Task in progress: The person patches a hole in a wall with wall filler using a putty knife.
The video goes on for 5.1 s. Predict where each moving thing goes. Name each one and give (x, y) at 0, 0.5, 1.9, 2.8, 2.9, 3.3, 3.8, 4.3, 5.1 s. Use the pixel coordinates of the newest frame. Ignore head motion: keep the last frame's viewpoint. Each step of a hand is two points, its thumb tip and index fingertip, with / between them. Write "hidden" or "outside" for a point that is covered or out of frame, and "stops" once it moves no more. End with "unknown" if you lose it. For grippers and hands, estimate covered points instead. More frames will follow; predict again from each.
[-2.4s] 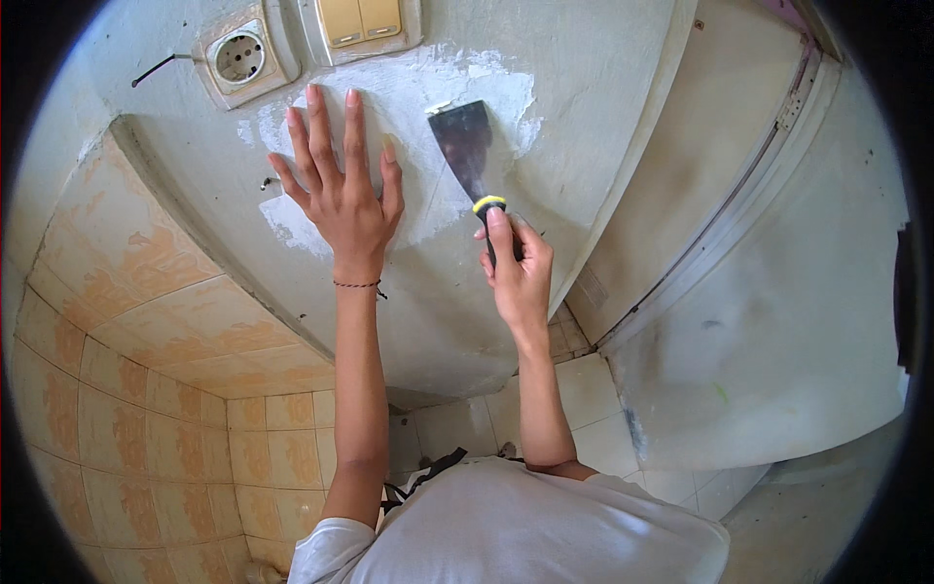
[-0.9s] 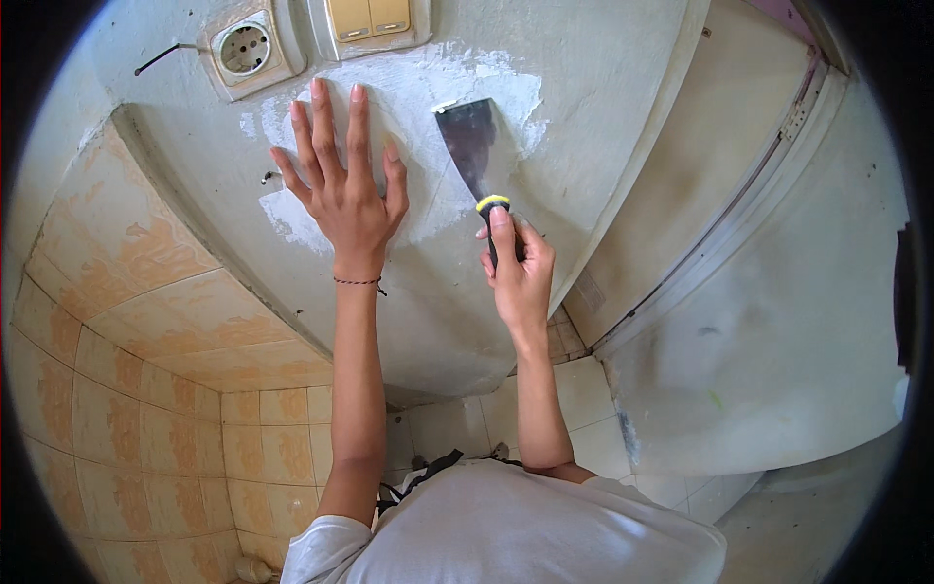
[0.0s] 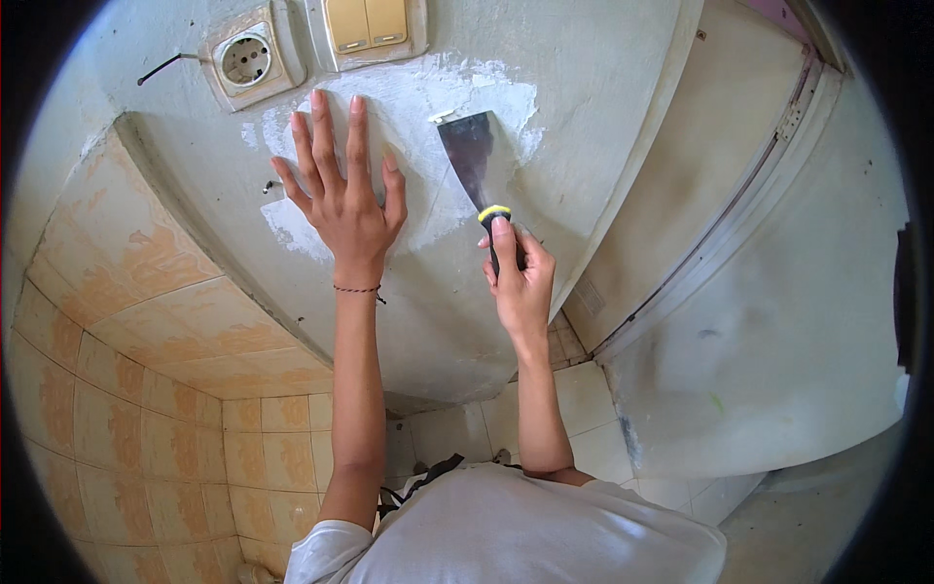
right hand: (496, 220)/(481, 246) (498, 217)/(483, 243) (501, 215)/(485, 239) (499, 235)/(505, 210) (500, 234)/(506, 208) (494, 234)/(494, 219) (496, 236)/(495, 224) (493, 232)/(493, 221) (486, 228)/(484, 252)

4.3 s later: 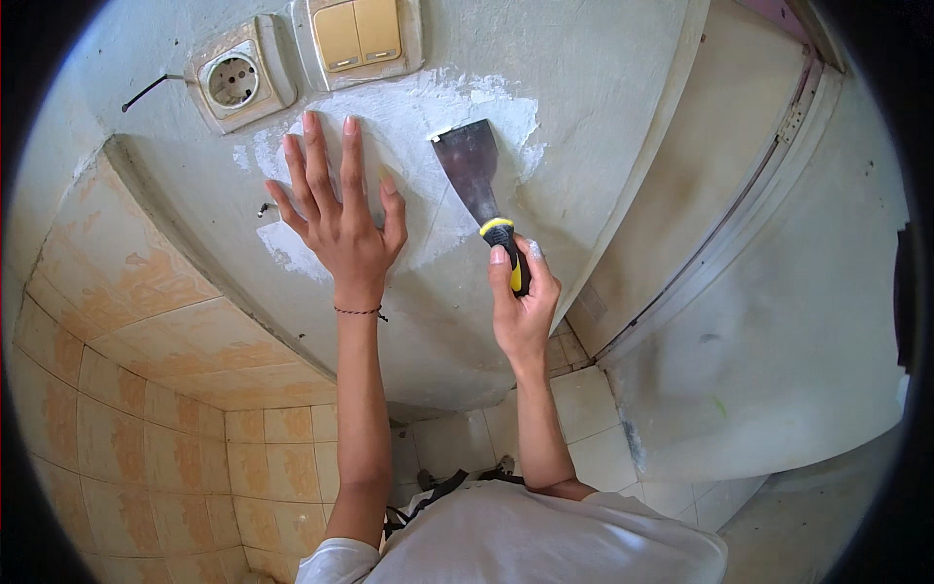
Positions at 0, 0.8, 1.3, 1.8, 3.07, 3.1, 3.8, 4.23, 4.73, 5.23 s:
right hand: (495, 250)/(495, 238) (488, 246)/(486, 269) (493, 242)/(483, 265) (501, 248)/(490, 266) stops

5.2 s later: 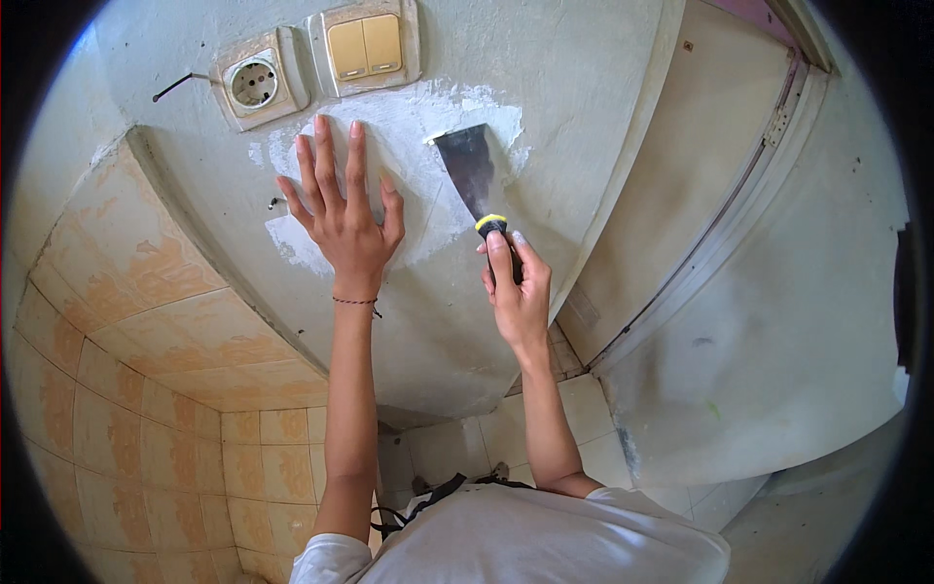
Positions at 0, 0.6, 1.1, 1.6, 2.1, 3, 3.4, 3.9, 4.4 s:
putty knife with black and yellow handle: (482, 201) (479, 201) (479, 206) (468, 204) (460, 194) (452, 217) (449, 218) (450, 212) (488, 222)
right hand: (492, 236)/(481, 259) (491, 236)/(479, 257) (490, 239)/(479, 261) (479, 240)/(469, 261) (470, 232)/(457, 255) (457, 249)/(440, 271) (451, 251)/(432, 275) (450, 250)/(428, 274) (507, 257)/(468, 290)

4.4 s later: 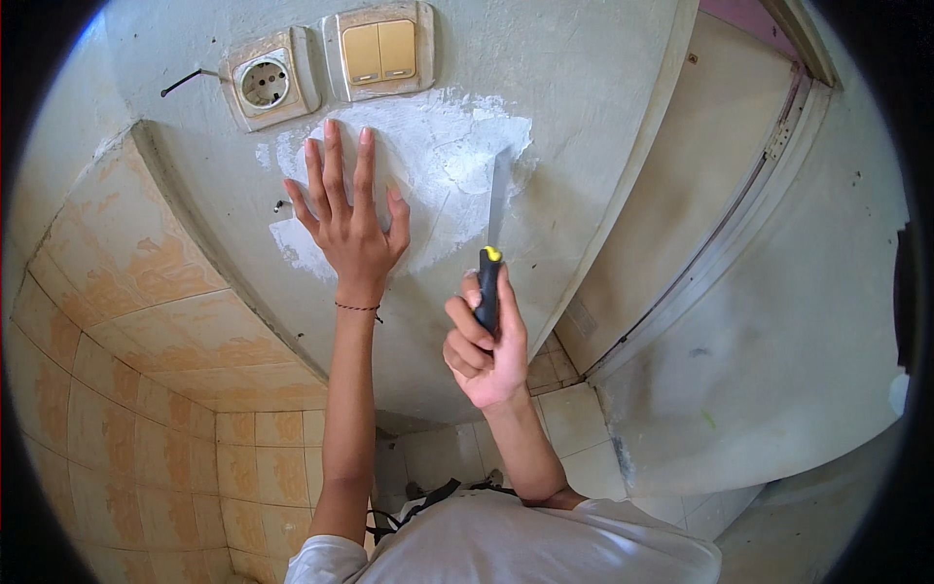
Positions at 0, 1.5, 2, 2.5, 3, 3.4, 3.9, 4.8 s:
putty knife with black and yellow handle: (495, 232) (481, 217) (484, 211) (485, 220) (483, 211) (479, 215) stops
right hand: (512, 268)/(473, 299) (492, 248)/(476, 264) stops

